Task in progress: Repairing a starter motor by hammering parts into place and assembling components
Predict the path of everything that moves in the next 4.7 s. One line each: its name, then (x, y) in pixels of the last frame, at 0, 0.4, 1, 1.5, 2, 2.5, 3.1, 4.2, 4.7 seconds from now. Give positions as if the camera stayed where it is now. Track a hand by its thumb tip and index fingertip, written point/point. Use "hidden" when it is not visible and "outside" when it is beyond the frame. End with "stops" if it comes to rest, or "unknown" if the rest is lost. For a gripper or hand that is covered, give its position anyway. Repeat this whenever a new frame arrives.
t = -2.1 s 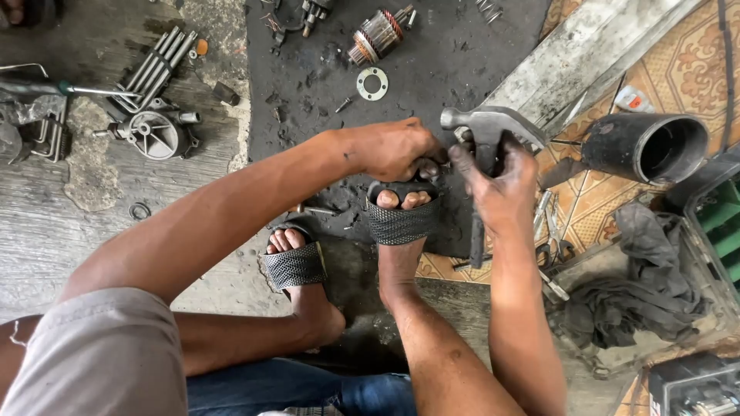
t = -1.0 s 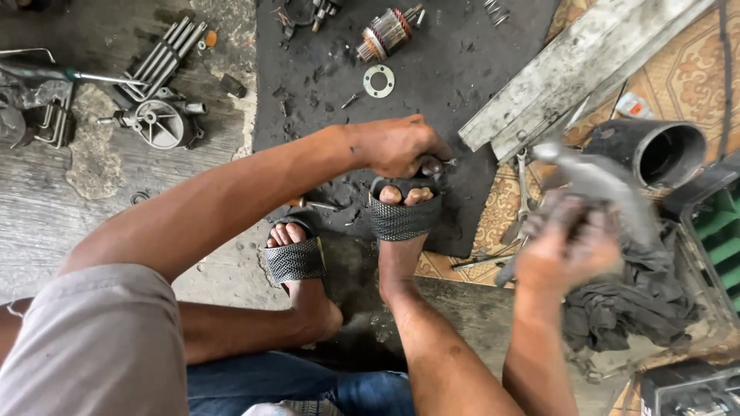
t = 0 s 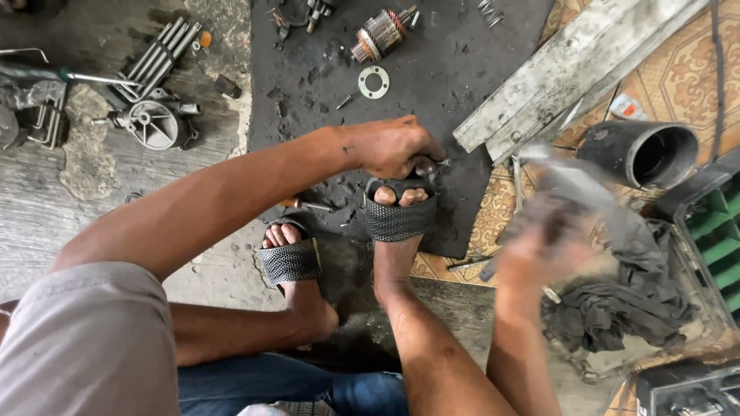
steel claw hammer: (569, 185) (497, 167) (545, 173) (525, 169) (565, 179) (536, 168) (501, 166) (587, 166) (502, 141)
steel hex-head bolt: (443, 163) (443, 162) (444, 163) (427, 167) (443, 149) (443, 154) (444, 159) (440, 145) (438, 154)
left hand: (420, 155)/(441, 165) (423, 160)/(442, 168) (433, 166)/(439, 170) (416, 167)/(425, 171) (431, 157)/(425, 169) (427, 155)/(440, 163) (437, 165)/(441, 169) (422, 149)/(421, 164) (431, 159)/(443, 164)
right hand: (545, 206)/(531, 210) (486, 189)/(479, 209) (516, 202)/(506, 204) (514, 186)/(512, 186) (567, 190)/(541, 208) (531, 183)/(509, 193) (491, 178)/(481, 200) (571, 179)/(551, 187) (463, 150)/(480, 171)

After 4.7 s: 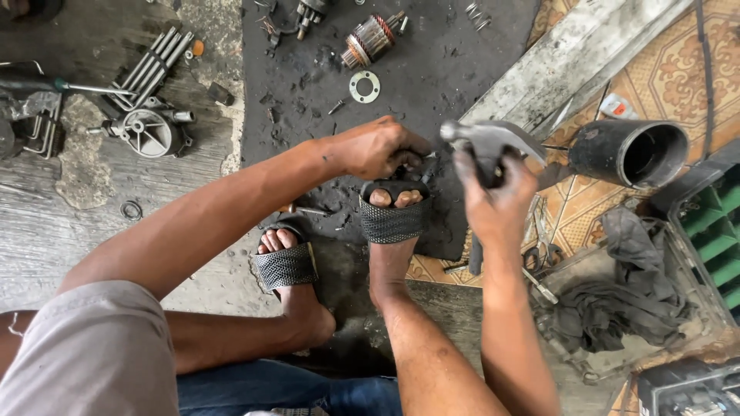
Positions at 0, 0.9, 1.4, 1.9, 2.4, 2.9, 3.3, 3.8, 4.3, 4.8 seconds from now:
steel claw hammer: (490, 140) (472, 127) (504, 158) (533, 146) (488, 153) (507, 148) (491, 150) (557, 138) (463, 128) (459, 137)
left hand: (422, 159)/(434, 164) (428, 164)/(425, 170) (426, 161)/(433, 162) (422, 162)/(434, 160) (425, 159)/(435, 160) (421, 161)/(434, 160) (404, 167)/(417, 164) (424, 157)/(435, 151) (421, 160)/(428, 164) (420, 171)/(417, 171)
right hand: (452, 150)/(470, 170) (441, 137)/(447, 155) (485, 172)/(473, 181) (511, 165)/(497, 172) (472, 170)/(469, 188) (491, 173)/(479, 179) (481, 165)/(473, 180) (557, 148)/(521, 153) (429, 145)/(457, 169) (429, 152)/(447, 170)

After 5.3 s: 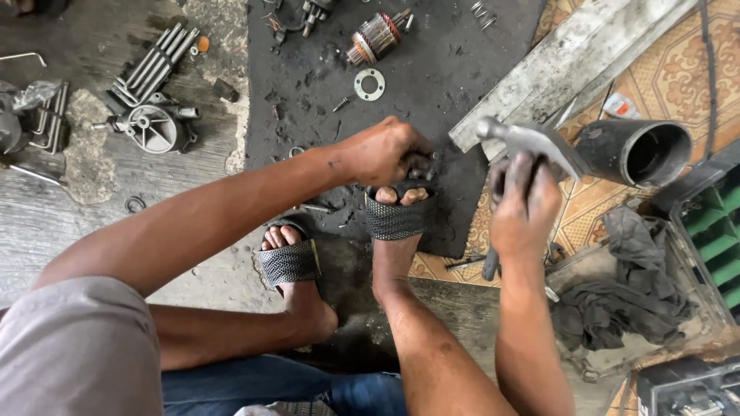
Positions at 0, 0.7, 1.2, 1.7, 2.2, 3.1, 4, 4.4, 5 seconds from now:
steel claw hammer: (526, 142) (484, 154) (526, 143) (559, 134) (544, 134) (572, 132) (548, 142) (598, 130) (541, 144)
steel hex-head bolt: (430, 157) (431, 156) (432, 150) (434, 152) (435, 152) (447, 152) (443, 153) (450, 152) (440, 153)
left hand: (424, 162)/(427, 166) (429, 163)/(435, 163) (424, 158)/(433, 158) (427, 158)/(434, 161) (429, 157)/(434, 159) (432, 160)/(440, 153) (424, 158)/(413, 162) (434, 162)/(435, 163) (426, 158)/(407, 158)
right hand: (525, 150)/(492, 181) (479, 167)/(478, 191) (498, 152)/(492, 162) (554, 141)/(523, 157) (525, 150)/(514, 163) (541, 139)/(526, 165) (546, 141)/(517, 170) (599, 139)/(568, 140) (535, 143)/(508, 171)

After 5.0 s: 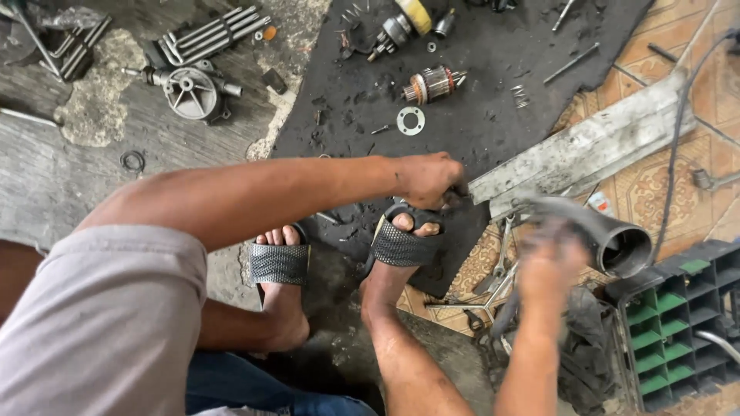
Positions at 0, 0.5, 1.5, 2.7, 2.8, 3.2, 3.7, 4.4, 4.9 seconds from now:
steel claw hammer: (561, 216) (662, 232) (509, 205) (501, 182) (499, 181) (500, 176) (493, 183) (466, 189) (586, 227)
cylindrical starter solenoid: (445, 203) (445, 203) (445, 203) (445, 203) (445, 203) (445, 203) (445, 203) (419, 208) (491, 220)
steel hex-head bolt: (466, 198) (469, 194) hidden (463, 192) (460, 194) (460, 193) (453, 193) (412, 188) (467, 176)
left hand: (450, 198)/(436, 194) (452, 198)/(439, 194) (423, 197)/(427, 194) (458, 200)/(460, 201) (458, 198)/(462, 201) (459, 195)/(462, 197) (452, 203)/(452, 205) (396, 224)/(418, 183) (468, 232)/(485, 188)
right hand: (560, 214)/(522, 231) (622, 229)/(597, 230) (499, 211)/(488, 227) (470, 197)/(480, 202) (465, 202)/(473, 206) (468, 187)/(477, 200) (463, 190)/(472, 201) (433, 191)/(445, 208) (518, 240)/(553, 218)

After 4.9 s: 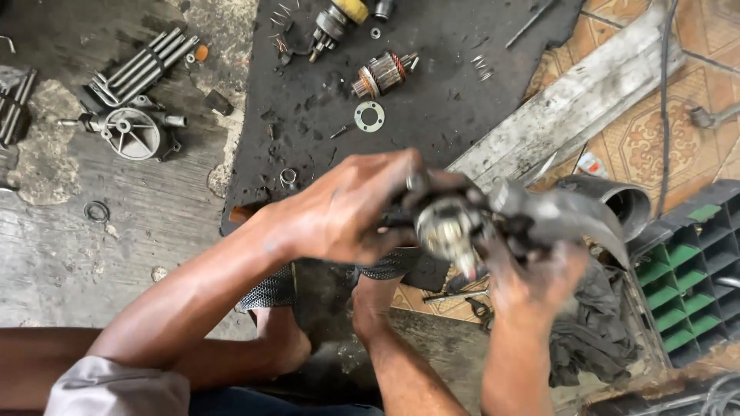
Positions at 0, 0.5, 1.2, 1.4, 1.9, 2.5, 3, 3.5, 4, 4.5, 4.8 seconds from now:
steel claw hammer: (555, 217) (598, 294) (607, 299) (604, 298) (604, 306) (602, 310) (596, 311) (535, 228) (449, 202) (439, 190) (442, 195)
cylindrical starter solenoid: (449, 225) (460, 282) (469, 295) (468, 295) (466, 301) (465, 304) (460, 303) (440, 222) (394, 211) (388, 209) (391, 205)
steel hex-head bolt: (413, 183) (428, 240) (436, 254) (437, 254) (440, 258) (440, 260) (435, 259) (419, 179) (387, 180) (388, 184) (389, 188)
left hand: (426, 243)/(432, 195) (398, 242)/(410, 242) (435, 256)/(443, 250) (439, 265)/(454, 246) (404, 260)/(462, 244) (413, 261)/(440, 254) (410, 265)/(455, 257) (395, 226)/(425, 190) (378, 218)/(395, 187) (377, 222)/(394, 184) (384, 232)/(393, 186)
right hand: (485, 240)/(518, 212) (505, 292)/(561, 277) (511, 296)/(560, 265) (512, 301)/(558, 273) (507, 310)/(545, 279) (506, 304)/(543, 281) (500, 308)/(549, 283) (476, 237)/(513, 226) (408, 211)/(421, 212) (399, 211)/(416, 212) (414, 217)/(433, 221)

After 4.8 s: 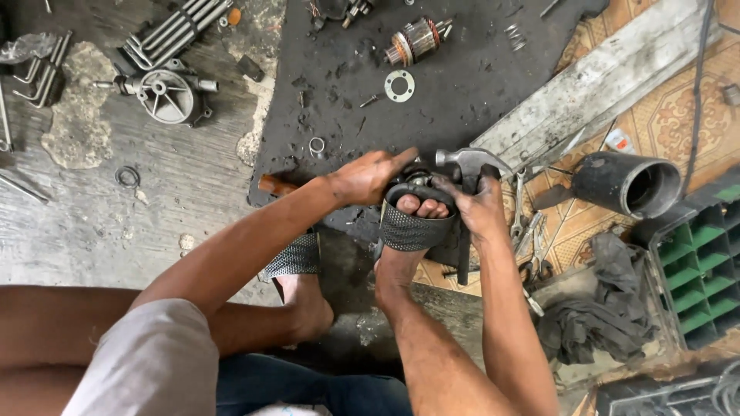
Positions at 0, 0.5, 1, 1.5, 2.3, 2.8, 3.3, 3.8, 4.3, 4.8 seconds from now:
steel claw hammer: (471, 166) (517, 157) (508, 158) (510, 155) (536, 161) (560, 182) (549, 187) (547, 187) (541, 185) (519, 185)
cylindrical starter solenoid: (415, 179) (438, 170) (445, 184) stops
steel hex-head bolt: (416, 159) (465, 163) (467, 168) (466, 169) (468, 178) (468, 175) (465, 178) (462, 177) (463, 179) (455, 178)
left hand: (411, 203)/(420, 159) (460, 163)/(458, 170) (471, 171)/(476, 172) (466, 175)/(474, 173) (462, 181)/(454, 189) (462, 181)/(454, 186) (464, 181)/(454, 187) (440, 173)/(435, 188) (451, 182)/(442, 186) (440, 179)/(446, 188)
right hand: (441, 188)/(460, 193) (493, 151)/(498, 162) (472, 166)/(486, 192) (473, 166)/(484, 177) (513, 152)/(503, 163) (561, 188)/(528, 215) (544, 193)/(524, 214) (540, 200)/(524, 210) (535, 199)/(520, 204) (511, 200)/(496, 218)

